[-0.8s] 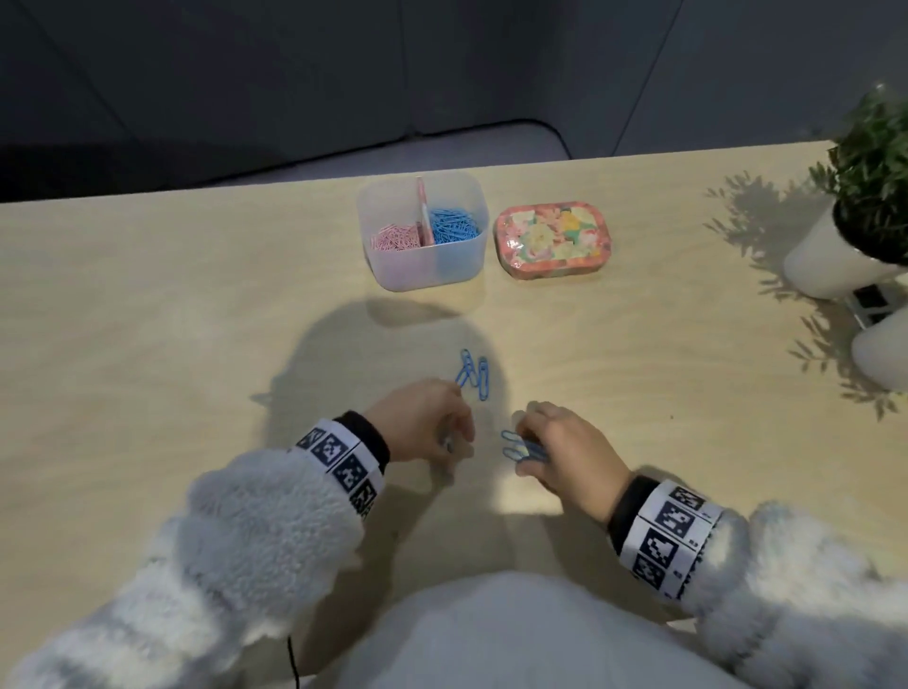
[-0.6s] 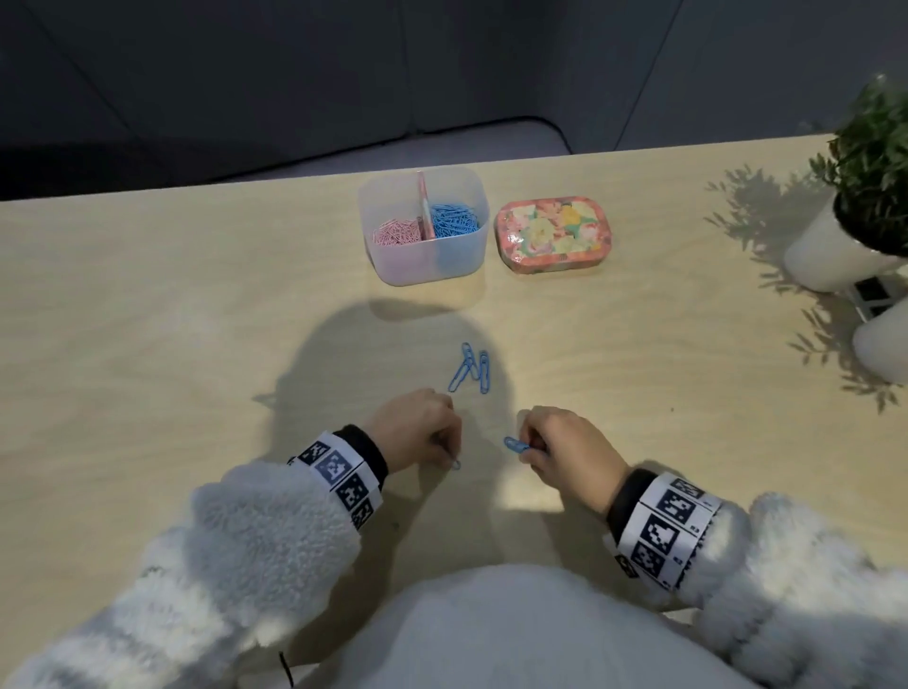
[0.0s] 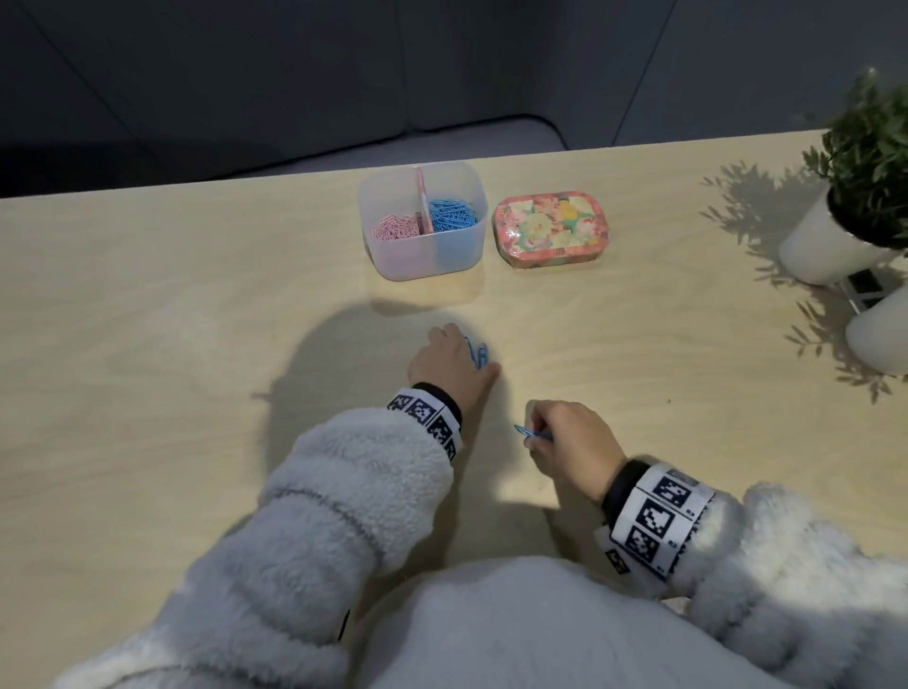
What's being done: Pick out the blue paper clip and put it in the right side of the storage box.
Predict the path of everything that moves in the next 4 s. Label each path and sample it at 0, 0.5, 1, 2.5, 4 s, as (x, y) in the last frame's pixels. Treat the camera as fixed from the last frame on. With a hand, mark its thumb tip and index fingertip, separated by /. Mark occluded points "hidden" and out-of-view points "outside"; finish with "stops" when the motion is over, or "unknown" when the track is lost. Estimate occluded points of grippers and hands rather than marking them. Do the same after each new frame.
bunch of blue paper clips: (531, 432) (547, 423) (527, 255) hidden hidden
bunch of blue paper clips: (478, 354) (475, 359) (460, 367) hidden hidden
pink floral lid: (550, 227) (550, 227) (550, 227) (552, 240) (444, 253)
translucent divided storage box: (423, 220) (423, 220) (423, 220) (423, 220) (451, 301)
left hand: (495, 356)/(453, 342) (456, 364)/(454, 354) (445, 374)/(443, 363) (415, 165)/(426, 159) (385, 227)/(397, 225)
right hand: (532, 439)/(535, 439) (531, 439)/(551, 436) (508, 264)/(525, 271) (558, 261)/(600, 242) (496, 226)/(500, 205)

